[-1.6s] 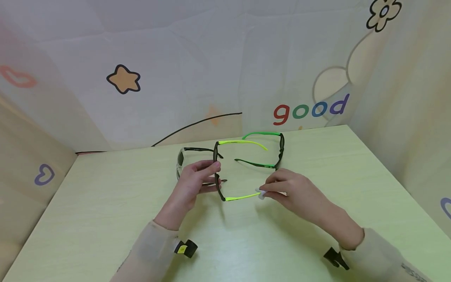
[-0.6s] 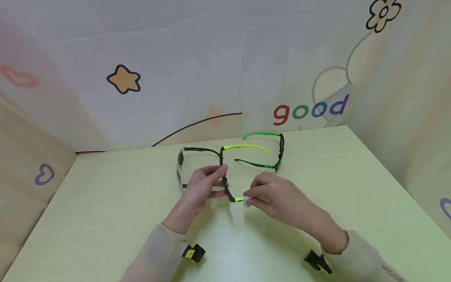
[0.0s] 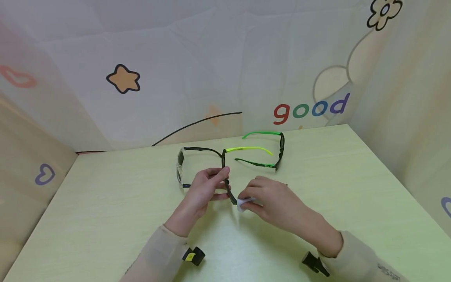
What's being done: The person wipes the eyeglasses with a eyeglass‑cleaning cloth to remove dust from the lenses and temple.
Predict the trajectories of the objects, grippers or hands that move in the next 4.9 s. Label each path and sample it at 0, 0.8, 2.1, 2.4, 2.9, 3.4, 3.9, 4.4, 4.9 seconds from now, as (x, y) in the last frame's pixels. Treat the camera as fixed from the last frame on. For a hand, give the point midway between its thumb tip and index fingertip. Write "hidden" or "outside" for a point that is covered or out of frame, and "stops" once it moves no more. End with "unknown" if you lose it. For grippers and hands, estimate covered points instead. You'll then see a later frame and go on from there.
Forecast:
black sunglasses with neon yellow temples: (226, 177) (219, 179) (221, 179) (224, 179) (224, 180) (221, 181) (226, 182) (229, 187) (237, 193)
small white cleaning cloth: (242, 204) (260, 203) (252, 204) (246, 205) (242, 206) (263, 166) (274, 156) (272, 164) (263, 169)
left hand: (229, 168) (224, 169) (223, 169) (227, 169) (227, 170) (225, 171) (230, 172) (234, 176) (241, 182)
right hand: (242, 201) (260, 200) (251, 200) (246, 202) (243, 202) (263, 167) (272, 155) (270, 160) (261, 166)

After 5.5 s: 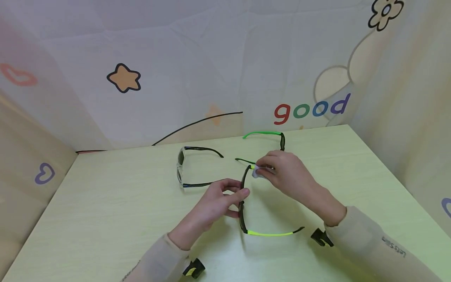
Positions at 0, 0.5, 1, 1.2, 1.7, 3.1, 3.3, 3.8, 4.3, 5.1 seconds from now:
black sunglasses with neon yellow temples: (242, 198) (239, 196) (232, 192) (226, 189) (228, 192) (236, 196) (235, 194) (230, 187) (221, 177) (223, 166)
small white cleaning cloth: (257, 172) (262, 171) (271, 169) (274, 169) (270, 168) (262, 172) (266, 171) (271, 168) (280, 164) (282, 163)
left hand: (246, 185) (243, 183) (236, 181) (231, 179) (232, 180) (242, 184) (240, 182) (235, 176) (226, 168) (227, 158)
right hand: (256, 169) (261, 169) (269, 167) (272, 166) (268, 166) (260, 170) (263, 169) (269, 165) (277, 162) (282, 160)

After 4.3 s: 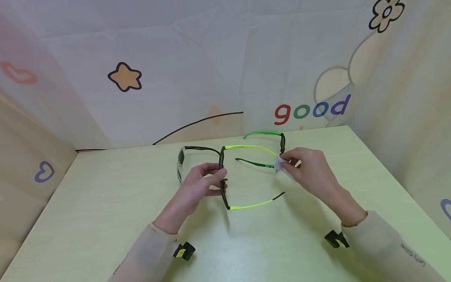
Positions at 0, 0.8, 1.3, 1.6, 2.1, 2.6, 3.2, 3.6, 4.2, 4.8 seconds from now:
black sunglasses with neon yellow temples: (222, 177) (223, 166) stops
small white cleaning cloth: (280, 164) (282, 163) (281, 165) (280, 165) (279, 165) (276, 162) (271, 168) (272, 168) (272, 165) (276, 162)
left hand: (226, 167) (227, 158) (227, 158) (228, 160) (224, 157) (224, 154) (228, 155) (229, 158) (227, 160) (236, 160)

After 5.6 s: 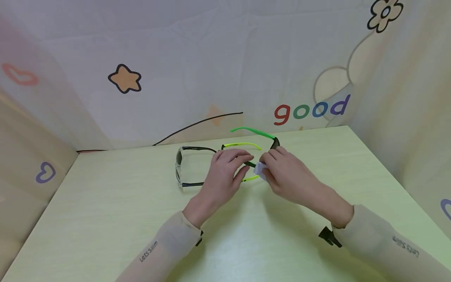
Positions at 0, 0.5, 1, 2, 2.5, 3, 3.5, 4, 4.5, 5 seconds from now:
black sunglasses with green temples: (270, 155) (267, 160) (269, 162) (269, 166) (269, 168) (268, 168) (266, 167) (264, 163) (260, 161) (258, 159)
small white cleaning cloth: (260, 170) (258, 173) (265, 173) (275, 168) (272, 170) (270, 171) (268, 169) (267, 164) (264, 170) (253, 171)
left hand: (251, 162) (249, 165) (244, 167) (236, 170) (240, 173) (245, 175) (243, 177) (240, 175) stops
right hand: (263, 167) (260, 169) (264, 169) (269, 165) (268, 167) (266, 167) (266, 165) (266, 162) (263, 167) (253, 174)

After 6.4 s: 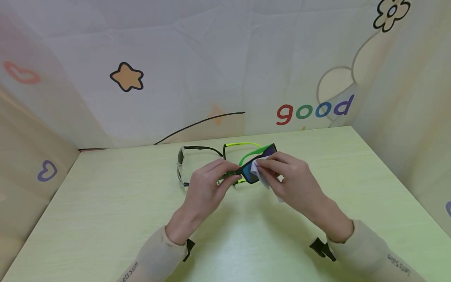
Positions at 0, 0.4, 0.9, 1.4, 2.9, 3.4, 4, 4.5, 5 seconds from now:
small white cleaning cloth: (261, 171) (252, 176) (257, 171) (264, 169) (257, 175) (269, 166) (282, 165) (276, 167) (271, 170)
left hand: (241, 172) (243, 173) (242, 172) (239, 171) (240, 178) (235, 179) stops
right hand: (257, 168) (251, 175) (255, 169) (261, 167) (254, 170) (268, 162) (278, 155) (272, 160) (268, 163)

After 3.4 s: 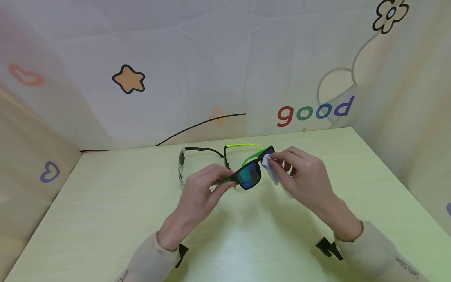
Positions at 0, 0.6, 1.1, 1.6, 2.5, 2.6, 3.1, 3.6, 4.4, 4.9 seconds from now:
black sunglasses with green temples: (259, 163) (260, 165) (261, 165) (261, 165) (262, 164) (262, 164) (262, 164) (264, 164) (263, 167) (265, 172)
small white cleaning cloth: (270, 167) (282, 165) (277, 168) (272, 170) (284, 166) (284, 167) (277, 168) (274, 170) (283, 167) (281, 164)
right hand: (269, 162) (279, 156) (273, 161) (269, 164) (280, 155) (280, 155) (274, 160) (271, 164) (280, 158) (278, 158)

